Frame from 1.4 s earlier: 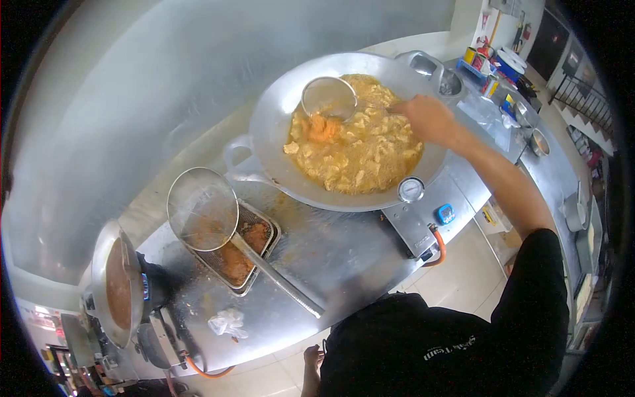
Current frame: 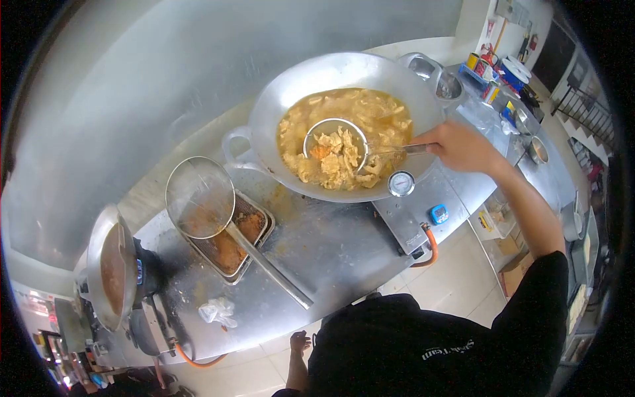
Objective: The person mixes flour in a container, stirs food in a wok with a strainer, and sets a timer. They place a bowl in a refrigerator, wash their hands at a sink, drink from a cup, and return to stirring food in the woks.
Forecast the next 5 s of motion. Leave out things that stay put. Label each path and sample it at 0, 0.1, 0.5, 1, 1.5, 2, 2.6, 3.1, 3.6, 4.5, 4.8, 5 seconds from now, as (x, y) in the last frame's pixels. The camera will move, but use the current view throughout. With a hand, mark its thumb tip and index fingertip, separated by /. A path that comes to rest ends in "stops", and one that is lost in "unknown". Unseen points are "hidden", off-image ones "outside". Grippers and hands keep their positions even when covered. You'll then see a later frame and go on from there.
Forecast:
small round mesh strainer: (337, 147) (337, 141) (357, 103) (219, 88) (181, 248) (300, 65) (383, 131) (347, 122) (344, 89) (304, 124) (284, 67) (207, 73)
left hand: (303, 331)/(304, 332) (303, 330)/(304, 331) (305, 330)/(305, 332) (302, 333)/(303, 334) (312, 345)/(314, 346) (304, 335)/(305, 336) (304, 331)/(303, 331) (304, 335)/(305, 337) (306, 334)/(306, 336) (305, 343)/(307, 344) (296, 341)/(297, 342) (286, 338)/(288, 338)
right hand: (437, 149)/(417, 142) (439, 151)/(419, 142) (440, 132)/(427, 121) (334, 92)/(320, 81) (227, 224)/(215, 220) (394, 57)/(384, 55) (465, 134)/(456, 133) (451, 134)/(436, 128) (452, 121)/(437, 109) (392, 114)/(381, 109) (364, 80)/(350, 67) (251, 123)/(239, 98)

